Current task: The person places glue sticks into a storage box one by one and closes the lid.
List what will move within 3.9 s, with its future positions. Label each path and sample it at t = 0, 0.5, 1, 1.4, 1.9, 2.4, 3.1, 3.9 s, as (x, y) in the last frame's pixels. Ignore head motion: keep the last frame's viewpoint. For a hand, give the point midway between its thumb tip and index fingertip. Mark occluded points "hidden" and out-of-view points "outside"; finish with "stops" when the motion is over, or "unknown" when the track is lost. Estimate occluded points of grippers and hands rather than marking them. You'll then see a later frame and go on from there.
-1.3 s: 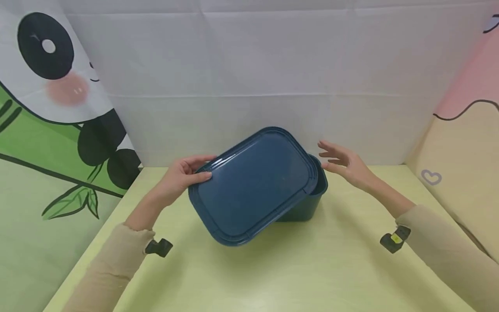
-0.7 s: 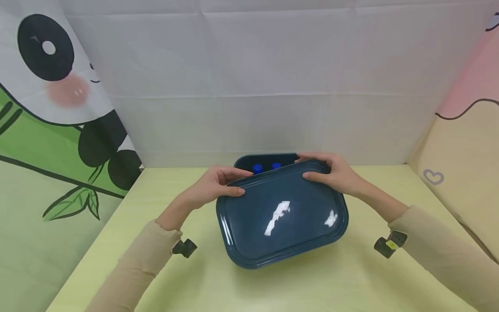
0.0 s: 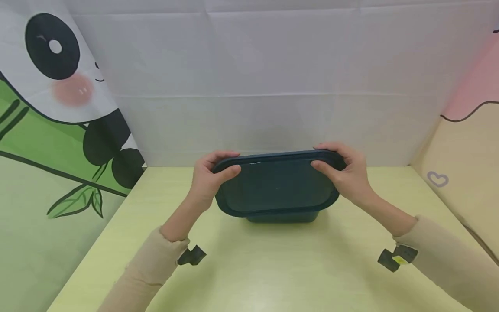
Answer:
dark blue plastic lid: (278, 184) (278, 178) (276, 177) (280, 182) (282, 185) (277, 168) (277, 166) (283, 170)
left hand: (233, 161) (233, 172) (227, 172) (231, 169) (231, 180) (221, 174) (224, 171) (230, 168)
right hand: (306, 157) (313, 166) (313, 178) (305, 193) (302, 206) (305, 186) (319, 158) (319, 161)

